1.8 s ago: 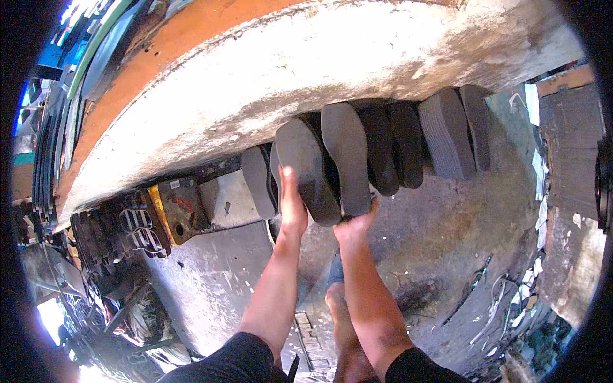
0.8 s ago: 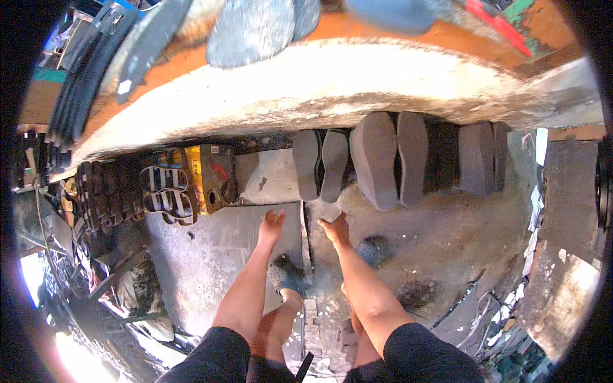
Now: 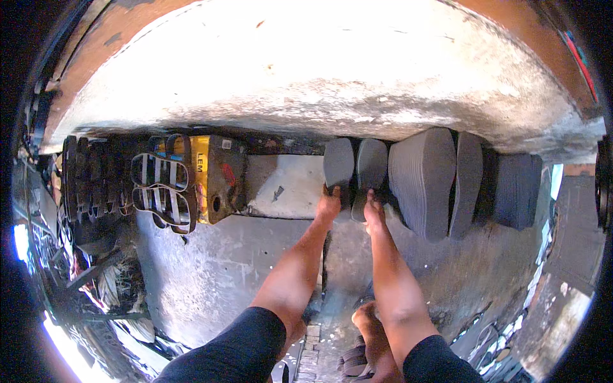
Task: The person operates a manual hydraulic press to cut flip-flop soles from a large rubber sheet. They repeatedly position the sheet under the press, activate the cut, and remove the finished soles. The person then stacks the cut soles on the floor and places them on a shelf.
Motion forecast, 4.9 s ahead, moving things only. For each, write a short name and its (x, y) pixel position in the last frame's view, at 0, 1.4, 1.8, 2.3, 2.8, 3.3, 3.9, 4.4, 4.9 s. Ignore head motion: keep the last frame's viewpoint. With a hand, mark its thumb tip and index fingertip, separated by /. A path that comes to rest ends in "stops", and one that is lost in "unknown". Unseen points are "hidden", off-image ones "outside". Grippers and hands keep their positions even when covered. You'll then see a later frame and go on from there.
pair of sole cutting dies with gray crossbars: hidden hidden hidden (41, 256) (51, 256) (73, 179) (71, 180) (71, 180) hidden
pair of sole cutting dies with gray crossbars: (165, 191) (165, 191) (165, 191) (165, 191) (165, 191) (165, 191) (176, 176) (102, 230) (68, 173)
left hand: (338, 185)/(327, 182) outside outside outside (128, 370)/(131, 368) (122, 362)/(123, 359) (130, 363)/(130, 354) (137, 363)/(135, 357) (136, 362)/(135, 355)
right hand: (370, 188)/(370, 194) (71, 267)/(75, 252) unknown

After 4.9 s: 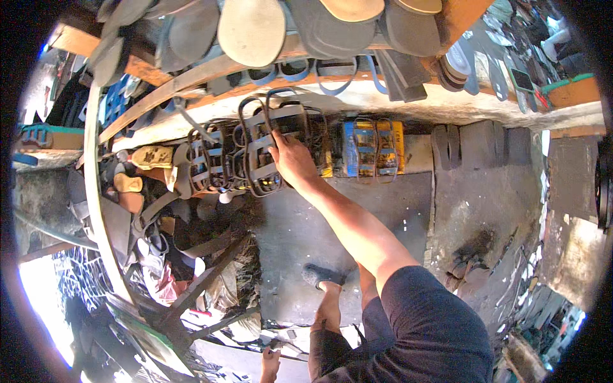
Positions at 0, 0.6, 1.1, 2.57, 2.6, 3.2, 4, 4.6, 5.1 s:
sole cutting die with blue crossbars: (364, 148) (363, 149) (191, 273) hidden hidden hidden hidden hidden hidden
sole cutting die with blue crossbars: (386, 149) (384, 147) (167, 269) hidden hidden hidden hidden hidden hidden
left hand: (281, 350)/(271, 345) (292, 346)/(279, 343) (316, 354)/(310, 357) (383, 366)/(393, 361) (383, 372)/(393, 367) (395, 373)/(406, 365) (369, 375)/(373, 370) outside outside
right hand: (272, 150)/(275, 133) (372, 176)/(377, 166) (211, 260)/(203, 242) (222, 327)/(221, 321) (222, 337)/(221, 331) outside outside outside outside

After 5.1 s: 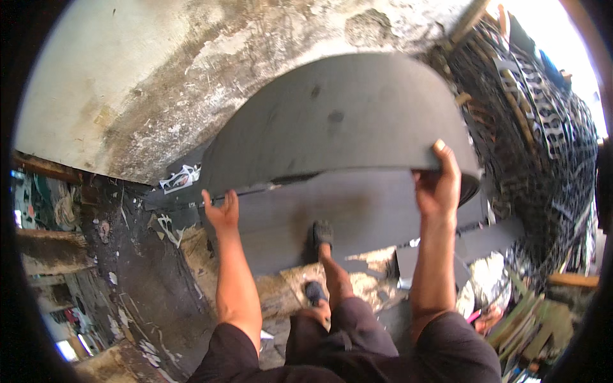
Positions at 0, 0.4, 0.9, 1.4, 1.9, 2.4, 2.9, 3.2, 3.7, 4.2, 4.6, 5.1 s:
sole cutting die with blue crossbars: hidden hidden hidden hidden hidden hidden (511, 364) (511, 364) (511, 364) outside outside (507, 379)
sole cutting die with blue crossbars: hidden hidden hidden hidden hidden hidden (510, 373) (510, 373) (510, 373) outside outside (503, 379)
long dark rubber sheet: (340, 115) (457, 155) (405, 224) (398, 218) (447, 220) (464, 296) (470, 373) (478, 376) (485, 363) (486, 353) (490, 368) (489, 370)
left hand: (201, 192)/(215, 185) (228, 215)/(233, 199) (300, 304)/(283, 304) (292, 346)/(275, 340) (391, 266)/(404, 265) (293, 296)/(301, 276) (431, 236)/(431, 228) (483, 272)/(480, 265) (473, 335)/(472, 328) (487, 350)/(485, 343) (489, 346)/(487, 341) (494, 336)/(492, 330)
right hand: (440, 144)/(432, 140) (569, 222)/(561, 214) (426, 272)/(424, 277) (418, 232)/(420, 242) (449, 243)/(436, 239) (492, 343)/(493, 338) outside outside (487, 379)/(488, 372) (474, 382)/(472, 382) outside (494, 375)/(493, 374)

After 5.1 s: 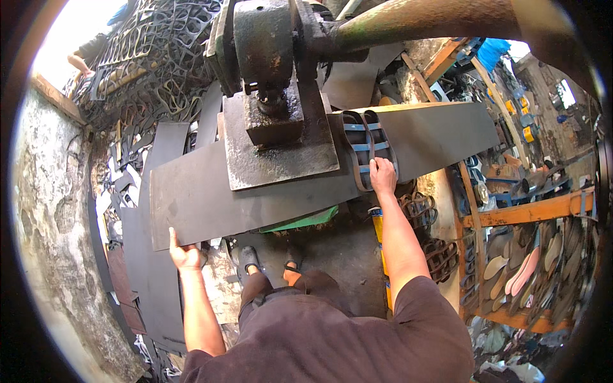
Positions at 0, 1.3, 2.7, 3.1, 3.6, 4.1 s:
sole cutting die with blue crossbars: (358, 149) (231, 176) (207, 192) (255, 197) hidden hidden
sole cutting die with blue crossbars: (380, 146) (352, 140) stops
long dark rubber sheet: (330, 182) (321, 179) (310, 190) (346, 157) (371, 130) (406, 172)
left hand: (174, 229)/(180, 222) (220, 193)/(222, 193) (227, 194)/(220, 174) (234, 179)/(226, 163) (198, 120)/(185, 97) unknown
right hand: (372, 159)/(374, 158) (287, 227)/(299, 211) (247, 239)/(261, 215) (292, 213)/(314, 190) (302, 182)/(322, 173) (535, 229)/(562, 235)

